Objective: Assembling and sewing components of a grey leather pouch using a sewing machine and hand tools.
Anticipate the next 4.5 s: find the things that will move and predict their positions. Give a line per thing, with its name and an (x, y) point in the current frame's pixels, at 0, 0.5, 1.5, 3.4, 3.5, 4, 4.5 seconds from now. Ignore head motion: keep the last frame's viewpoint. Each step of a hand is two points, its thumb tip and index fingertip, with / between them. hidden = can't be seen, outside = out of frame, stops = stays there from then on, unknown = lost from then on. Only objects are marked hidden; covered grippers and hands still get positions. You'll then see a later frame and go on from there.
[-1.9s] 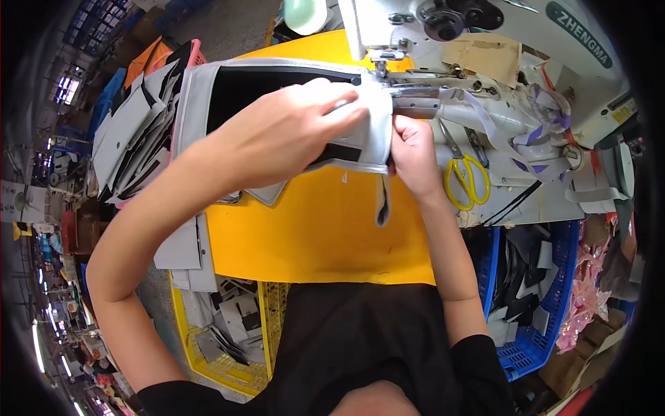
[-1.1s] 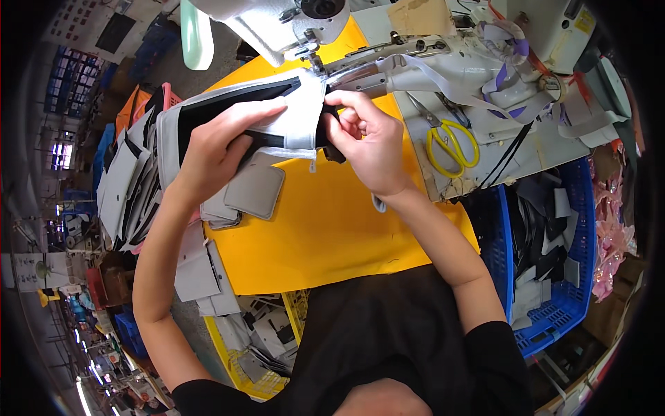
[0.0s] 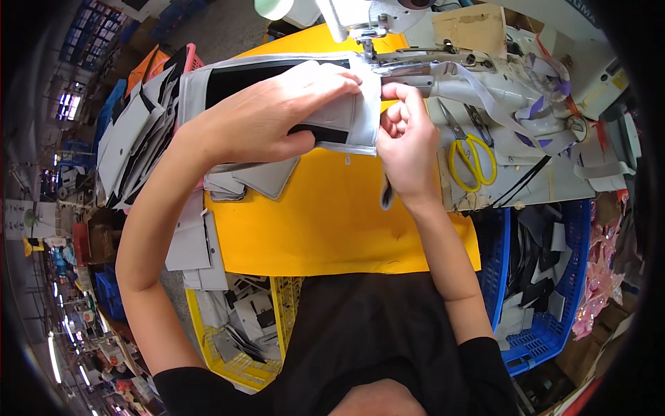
grey leather pouch: (281, 104) (279, 109) (279, 100) (291, 91) (289, 90) (294, 81) (283, 69)
left hand: (283, 130)/(347, 90) (306, 110)/(352, 81) (328, 129)/(339, 120) (270, 69)/(263, 80) (259, 58)/(264, 76) (285, 77)/(287, 57) (294, 75)/(282, 45)
right hand: (372, 123)/(371, 123) (386, 105)/(390, 119) (378, 97)/(381, 93) (377, 90)/(377, 91) (383, 101)/(384, 103) (353, 112)/(365, 114) (347, 110)/(360, 120)

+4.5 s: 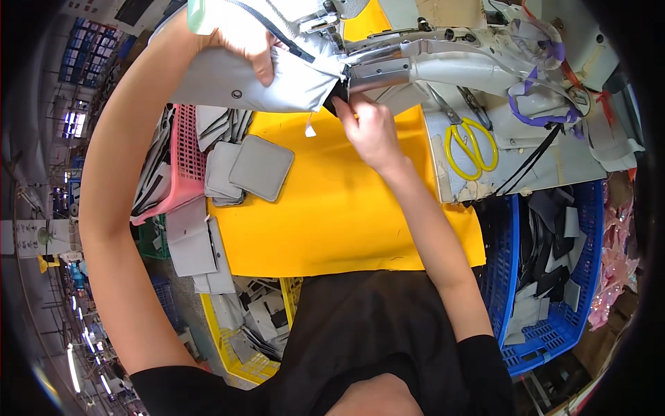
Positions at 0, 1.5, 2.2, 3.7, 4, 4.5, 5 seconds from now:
grey leather pouch: (260, 73) (275, 102) (266, 118) (268, 108) (284, 135) (280, 116) (282, 116)
left hand: (268, 78)/(258, 49) (332, 74)/(319, 62) (321, 69)/(305, 61) (200, 96)/(189, 64) (295, 121)/(278, 80) (308, 90)/(269, 74) (311, 80)/(289, 76)
right hand: (330, 106)/(347, 115) (342, 107)/(341, 122) (349, 116)/(346, 132) (368, 137)/(362, 134) (377, 135)/(375, 132) (371, 126)/(372, 133) (345, 105)/(368, 129)

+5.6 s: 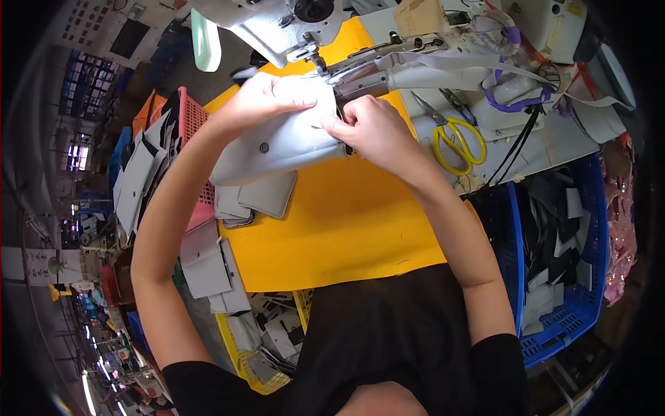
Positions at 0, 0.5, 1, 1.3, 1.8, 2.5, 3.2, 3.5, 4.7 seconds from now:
grey leather pouch: (281, 137) (280, 144) (284, 147) (300, 149) (315, 151) (293, 129) (276, 134) (270, 140) (279, 131)
left hand: (301, 107)/(290, 106) (311, 104)/(310, 102) (283, 125)/(310, 120) (269, 138)/(328, 130) (280, 140)/(355, 108) (301, 159)/(302, 123) (311, 142)/(314, 128) (306, 141)/(313, 122) (273, 130)/(280, 104)
right hand: (325, 123)/(360, 143) (322, 115)/(346, 139) (365, 118)/(370, 129) (374, 124)/(370, 121) (365, 122)/(362, 116) (352, 157)/(359, 144) (348, 127)/(354, 127) (352, 130)/(356, 134) (356, 122)/(354, 112)

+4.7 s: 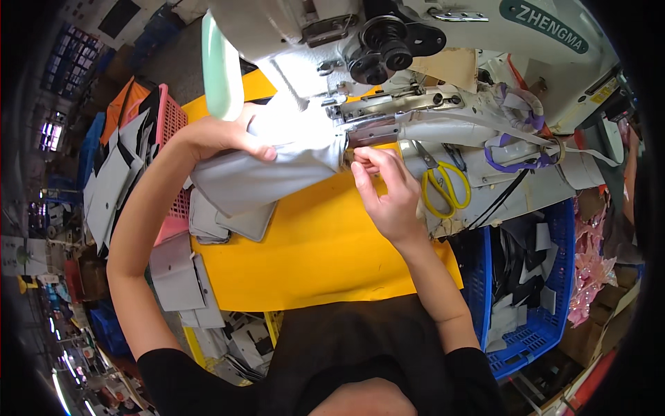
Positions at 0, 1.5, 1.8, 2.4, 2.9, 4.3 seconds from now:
grey leather pouch: (272, 161) (245, 143) (243, 145) (249, 150) (263, 166) (251, 154)
left hand: (265, 160)/(271, 125) (290, 145)/(303, 126) (295, 132)/(294, 114) (310, 111)/(283, 114) (317, 120)/(292, 120) (321, 123)/(280, 106)
right hand: (356, 165)/(356, 155) (313, 155)/(326, 169) (316, 152)/(323, 179) (324, 152)/(330, 184) (348, 149)/(348, 157) (332, 157)/(342, 163)

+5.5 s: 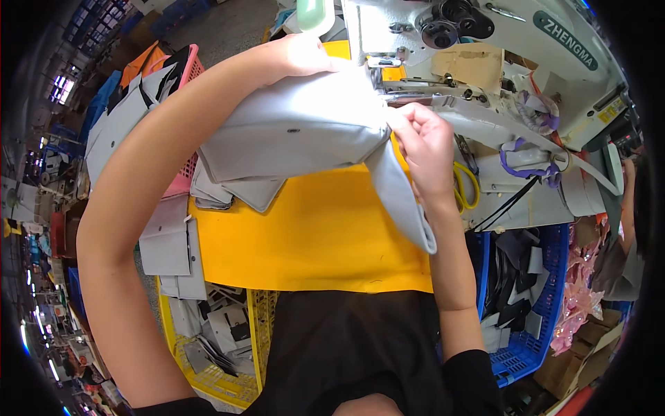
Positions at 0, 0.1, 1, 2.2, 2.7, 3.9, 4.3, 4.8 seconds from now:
grey leather pouch: (296, 125) (297, 122) (286, 107) (264, 156) (260, 157) (264, 143) (266, 142) (268, 139)
tape-wrapped hot cutting tool: (536, 110) (536, 110) (536, 110) (537, 158) (420, 157) (549, 119) (538, 115) (537, 113)
left hand: (334, 68)/(318, 69) (331, 62)/(317, 64) (326, 134)/(343, 129) (277, 136)/(292, 113) (286, 143)/(296, 114) (291, 144)/(310, 135) unknown
right hand: (392, 124)/(387, 129) (406, 133)/(403, 138) (619, 139)/(615, 136) (551, 163)/(556, 148) (418, 171)/(429, 154) (553, 109)/(556, 104) (542, 105)/(543, 100) (425, 132)/(416, 116)

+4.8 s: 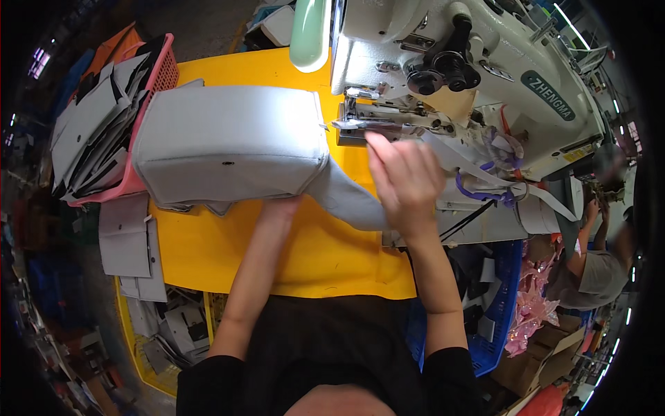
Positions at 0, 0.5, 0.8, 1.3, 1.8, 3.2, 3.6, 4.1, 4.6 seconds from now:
grey leather pouch: (234, 146) (245, 130) (244, 125) (256, 99) (258, 103) (242, 246) stops
left hand: (262, 147)/(280, 136) (269, 134)/(288, 119) (269, 132)/(292, 114) (298, 115)/(305, 108) (295, 117)/(309, 112) (336, 157)/(338, 150) (374, 124)/(376, 121) (393, 148)/(404, 146) (403, 164)/(408, 168)
right hand: (390, 156)/(384, 141) (369, 156)/(360, 149) (367, 157)/(359, 150) (534, 207)/(534, 189) (604, 162)/(603, 152) (388, 224)/(388, 217) (394, 225)/(392, 217) (381, 223)/(378, 217) (400, 209)/(396, 198)

